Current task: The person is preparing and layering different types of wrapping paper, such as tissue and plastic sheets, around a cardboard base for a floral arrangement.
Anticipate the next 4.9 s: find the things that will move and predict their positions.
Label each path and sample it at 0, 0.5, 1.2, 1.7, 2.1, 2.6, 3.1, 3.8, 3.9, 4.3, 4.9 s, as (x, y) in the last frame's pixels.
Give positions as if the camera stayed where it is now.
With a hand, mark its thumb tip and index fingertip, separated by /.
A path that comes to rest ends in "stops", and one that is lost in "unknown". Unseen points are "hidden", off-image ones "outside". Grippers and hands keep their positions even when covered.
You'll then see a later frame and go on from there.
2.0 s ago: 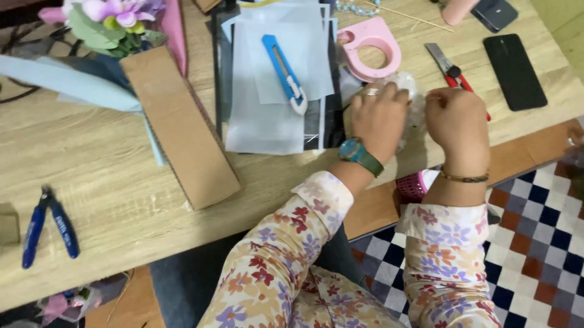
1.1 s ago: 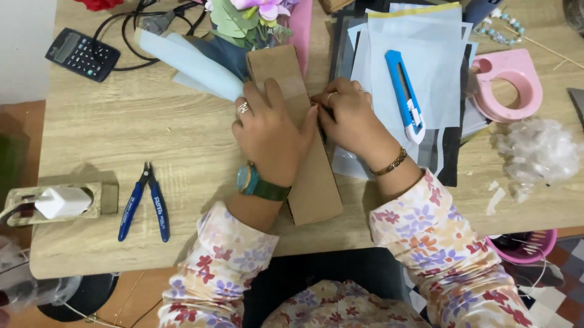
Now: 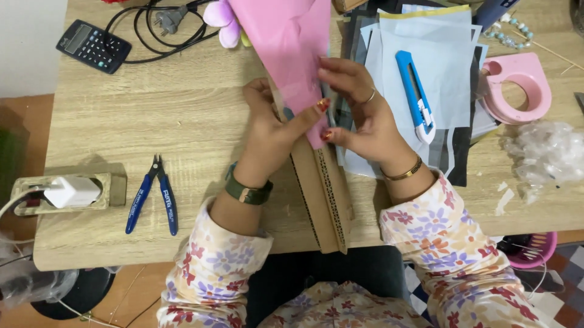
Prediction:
cardboard bouquet base with flowers: (312, 169) (303, 170) (306, 157) (296, 163) (295, 163) (287, 159) (303, 159) (305, 162) (303, 163) (302, 164) (295, 167)
light blue wrapping sheet: (284, 66) (355, 64) (353, 64) (353, 59) (358, 62) (363, 60) (343, 64) (348, 63) (348, 64) (351, 63) (358, 60)
pink wrapping sheet: (292, 50) (280, 59) (268, 31) (267, 20) (271, 20) (268, 18) (259, 29) (259, 29) (259, 30) stops
dark blue gold-edged wrapping sheet: (283, 53) (333, 59) (303, 31) (298, 31) (298, 34) (290, 32) (283, 42) (281, 45) (281, 46) (281, 45) (281, 41)
clear tape strip: hidden hidden hidden hidden hidden hidden (319, 107) (323, 112) (324, 113) (332, 113) (338, 117)
left hand: (312, 107)/(274, 86) (278, 97)/(274, 62) (315, 103)/(271, 82) (305, 100)/(299, 93) (303, 100)/(303, 96) (292, 94)/(301, 96) (336, 105)/(300, 104) (306, 113)/(292, 118) (307, 113)/(290, 118) (303, 114)/(290, 118) (301, 113)/(287, 122)
right hand: (326, 131)/(325, 70) (338, 96)/(337, 66) (324, 100)/(332, 89) (331, 95)/(338, 85) (337, 94)/(343, 80) (343, 88)/(348, 71) (316, 115)/(329, 96) (327, 117)/(333, 95) (332, 115)/(335, 97) (344, 111)/(343, 93) (352, 113)/(352, 90)

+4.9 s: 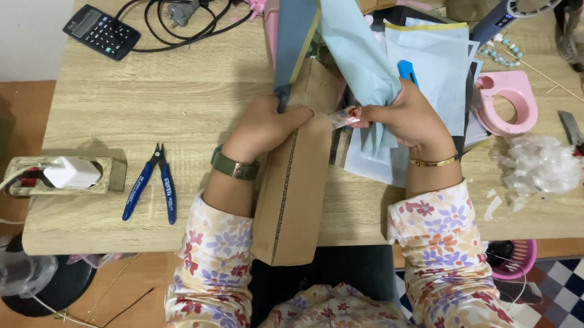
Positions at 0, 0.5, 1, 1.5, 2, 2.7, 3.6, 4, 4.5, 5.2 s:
cardboard bouquet base with flowers: (297, 164) (296, 162) (301, 157) (301, 160) (303, 158) (318, 164) (312, 154) (305, 156) (296, 185) (296, 185)
light blue wrapping sheet: (363, 66) (362, 66) (354, 64) (347, 64) (349, 63) (322, 80) (327, 80) (319, 84) (295, 86) (292, 89)
pink wrapping sheet: (271, 32) (269, 34) (263, 30) (266, 28) (297, 39) (345, 55) (355, 40) (348, 42) (357, 62) (357, 62)
dark blue gold-edged wrapping sheet: (294, 41) (291, 40) (288, 43) (282, 45) (281, 43) (257, 50) (263, 46) (270, 77) hidden hidden
clear tape strip: (341, 118) (340, 115) (340, 108) (340, 117) (346, 118) (364, 91) (373, 84) (357, 95) (338, 109) (324, 116)
left hand: (309, 111)/(293, 120) (304, 109)/(290, 117) (312, 110)/(288, 108) (306, 107)/(290, 114) (297, 109)/(288, 118) (316, 99)/(302, 80) (302, 87)/(296, 80) (284, 85)/(264, 76) (313, 94)/(270, 83) (313, 97)/(269, 70)
right hand: (356, 115)/(357, 93) (353, 112)/(355, 90) (345, 96)/(348, 98) (350, 94)/(346, 81) (369, 94)/(352, 76) (354, 95)/(354, 86) (370, 87)/(360, 82) (358, 84)/(358, 91) (322, 126)/(328, 108) (316, 130)/(329, 124)

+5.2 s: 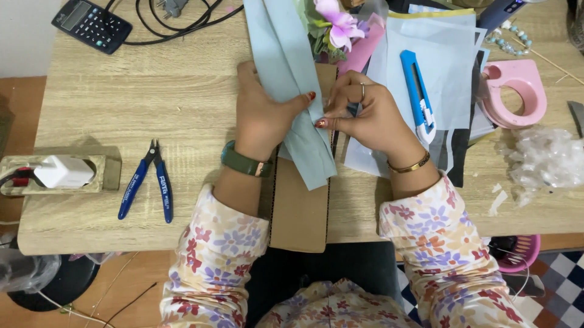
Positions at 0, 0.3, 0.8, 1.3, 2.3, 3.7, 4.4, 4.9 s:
light blue wrapping sheet: (290, 82) (288, 84) (291, 84) (291, 77) (289, 83) (271, 109) (247, 92) (281, 95)
clear tape strip: (323, 111) (317, 114) (316, 120) hidden hidden (345, 114) (343, 111) (358, 107)
left hand: (311, 90)/(266, 63) (308, 97)/(264, 66) (310, 103)/(268, 70) (305, 98)/(267, 67) (309, 94)/(262, 62) (283, 78)/(262, 60) (224, 52)/(233, 42) (279, 90)/(240, 53)
right hand: (315, 125)/(329, 119) (320, 122)/(337, 123) (326, 132)/(338, 130) (315, 133)/(325, 110) (318, 137)/(321, 140) (353, 113)/(359, 116) (358, 113)/(357, 112) (358, 126)/(352, 85)

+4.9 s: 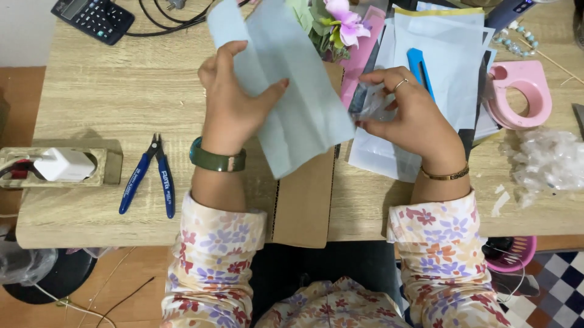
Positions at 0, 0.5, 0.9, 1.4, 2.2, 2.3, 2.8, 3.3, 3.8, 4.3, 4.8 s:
cardboard bouquet base with flowers: (308, 175) (308, 175) (322, 186) (313, 176) (319, 153) (320, 152) (317, 162) (313, 162) (308, 163) (307, 167) (306, 161)
light blue wrapping sheet: (287, 91) (262, 83) (247, 58) stops
pink wrapping sheet: (360, 59) (360, 59) (357, 40) (322, 34) (329, 41) (330, 43) (327, 38) (321, 30) (326, 31) (323, 28) (328, 29)
clear tape strip: (365, 105) hidden hidden hidden (326, 109) (334, 104) (342, 90) (329, 88) (334, 102) (338, 90) (340, 87)
stack of pale blue and black wrapping sheets: (429, 87) (429, 87) (423, 84) (419, 95) (419, 95) (423, 91) (430, 89) stops
left hand: (285, 86)/(246, 47) (369, 135)/(332, 111) (355, 114)/(340, 64) (314, 101)/(314, 99) (314, 93)/(306, 94) (315, 96)/(310, 85) (317, 102)/(324, 74) (317, 103)/(319, 73) (319, 108)/(323, 82) (326, 111)/(326, 82) (327, 102)/(332, 78)
right hand: (364, 125)/(360, 82) (365, 98)/(360, 100) (367, 90)/(361, 94) (348, 124)/(361, 49) (343, 139)/(351, 71) (354, 127)/(358, 76) (329, 108)/(339, 69) (335, 90)/(332, 86) (330, 103)/(331, 102) (349, 85)/(348, 85) (337, 94)/(350, 77)

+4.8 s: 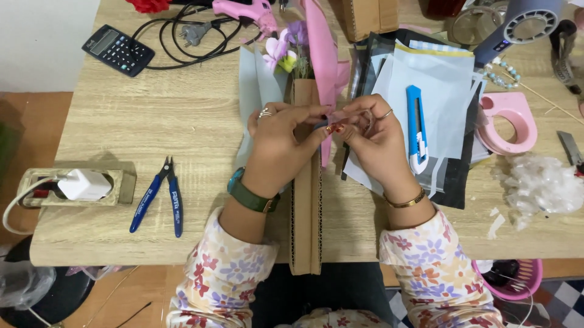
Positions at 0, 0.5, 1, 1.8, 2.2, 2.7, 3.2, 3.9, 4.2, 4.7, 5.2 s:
cardboard bouquet base with flowers: (307, 182) (306, 183) (309, 185) (310, 188) (306, 189) (306, 189) (308, 188) (307, 190) stops
pink wrapping sheet: (326, 68) (330, 66) (332, 70) (336, 70) (336, 69) (328, 70) (328, 71) (330, 85) (333, 86) (337, 88) (340, 84)
clear tape strip: (338, 117) (337, 119) (336, 121) (340, 121) (347, 118) (342, 123) (348, 127) (342, 115) (348, 130) (346, 129) (346, 122)
left hand: (325, 130)/(330, 109) (321, 130)/(322, 104) (323, 134)/(319, 110) (323, 132)/(315, 119) (320, 131)/(315, 121) (322, 131)/(323, 117) (327, 136)/(325, 125) (321, 132)/(313, 123) (331, 133)/(316, 123) (331, 124)/(335, 119) (335, 126)/(336, 124)
right hand: (335, 122)/(346, 108) (325, 131)/(339, 114) (332, 127)/(337, 117) (341, 125)/(355, 105) (344, 123)/(351, 100) (337, 137)/(335, 115) (340, 132)/(333, 123) (360, 118)/(354, 120) (386, 97)/(355, 127) (356, 114)/(361, 105) (352, 115)/(351, 118)

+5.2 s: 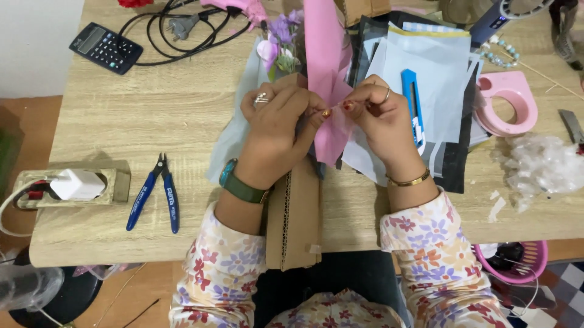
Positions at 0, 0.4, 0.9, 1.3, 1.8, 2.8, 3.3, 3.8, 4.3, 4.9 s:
pink wrapping sheet: (328, 68) (323, 79) (314, 76) (305, 75) (299, 63) (291, 69) (282, 66) (283, 63) (289, 67) (289, 67)
dark blue gold-edged wrapping sheet: (318, 166) (284, 147) stops
clear tape strip: (337, 108) (375, 93) hidden hidden hidden (302, 114) (315, 113) (324, 105) (334, 114) (326, 117)
left hand: (325, 112)/(326, 110) (290, 98)/(294, 107) (275, 89)/(265, 84) (256, 109)/(251, 94) (320, 112)/(322, 122) (257, 93)/(258, 97) (237, 91)/(239, 91) (241, 100)/(240, 91) (292, 121)/(299, 114) (293, 123)/(299, 114)
right hand: (344, 101)/(343, 104) (392, 69)/(388, 81) (371, 93)/(375, 97) (360, 97)/(359, 98) (338, 122)/(337, 92) (325, 123)/(319, 116) (343, 120)/(335, 108) (355, 113)/(355, 94) (333, 105)/(346, 86) (317, 129)/(323, 103)

